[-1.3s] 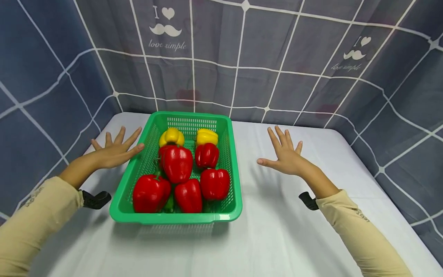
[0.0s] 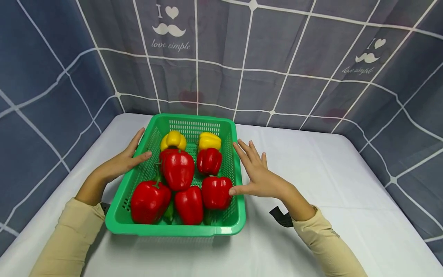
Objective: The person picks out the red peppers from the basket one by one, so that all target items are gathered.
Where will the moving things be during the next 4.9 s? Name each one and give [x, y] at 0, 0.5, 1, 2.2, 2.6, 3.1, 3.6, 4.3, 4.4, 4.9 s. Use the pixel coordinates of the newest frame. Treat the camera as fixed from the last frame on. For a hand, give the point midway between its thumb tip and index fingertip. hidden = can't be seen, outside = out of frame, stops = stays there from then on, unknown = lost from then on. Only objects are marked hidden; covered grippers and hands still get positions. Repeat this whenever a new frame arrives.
small red bell pepper: [217, 192] [217, 192] [217, 192] [215, 191] [215, 189] [216, 185] [217, 178] [225, 163] [226, 162] [234, 154]
right hand: [231, 166] [225, 175] [217, 184] [209, 192] unknown

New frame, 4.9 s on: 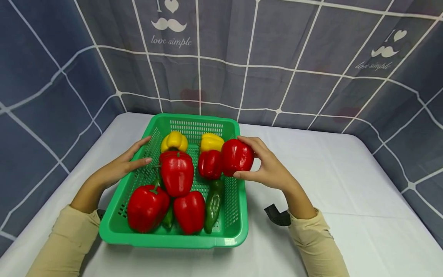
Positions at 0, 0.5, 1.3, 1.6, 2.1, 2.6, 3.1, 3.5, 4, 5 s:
small red bell pepper: [237, 158] [245, 152] [259, 144] [262, 144] [263, 145] [262, 149] [259, 154] [255, 158] [254, 160] [256, 161]
right hand: [234, 157] [242, 151] [259, 142] [261, 142] [262, 143] [260, 147] [257, 151] [252, 155] [253, 157] [255, 160]

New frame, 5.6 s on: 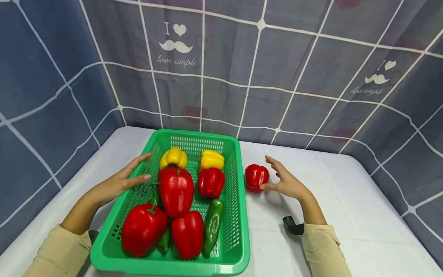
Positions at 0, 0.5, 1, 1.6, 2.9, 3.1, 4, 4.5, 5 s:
right hand: [262, 172] [265, 167] [265, 164] [260, 162] [239, 157] [234, 156] [212, 156] [202, 169] [202, 175]

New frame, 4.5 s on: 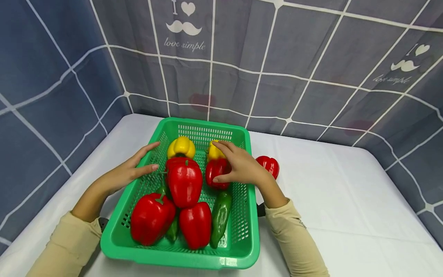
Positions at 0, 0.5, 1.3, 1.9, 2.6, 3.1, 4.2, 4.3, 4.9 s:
small dark red bell pepper: [219, 174] [219, 174] [218, 173] [217, 174] [220, 170] [223, 168] [255, 160] [258, 161] [271, 163]
right hand: [211, 161] [211, 167] [214, 174] [213, 174] [218, 169] [223, 166] [257, 159] [260, 159] [275, 164]

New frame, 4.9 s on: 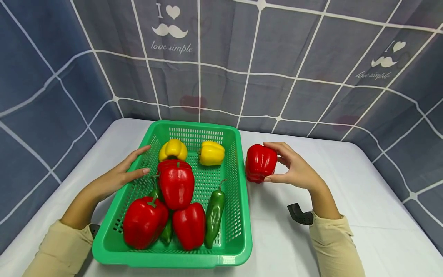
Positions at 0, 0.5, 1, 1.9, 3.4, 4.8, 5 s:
small dark red bell pepper: [261, 161] [284, 158] [294, 159] [289, 166] [283, 168] [286, 169] [287, 170]
right hand: [264, 162] [287, 159] [297, 160] [291, 166] [286, 169] [288, 167] [289, 167]

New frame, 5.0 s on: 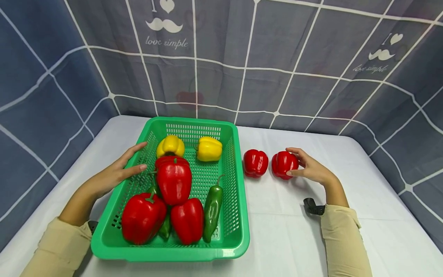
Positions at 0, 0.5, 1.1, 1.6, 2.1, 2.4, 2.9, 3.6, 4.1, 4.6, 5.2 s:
right hand: [286, 162] [289, 158] [288, 154] [281, 151] [266, 145] [244, 147] [206, 167] [180, 181] [173, 183] stops

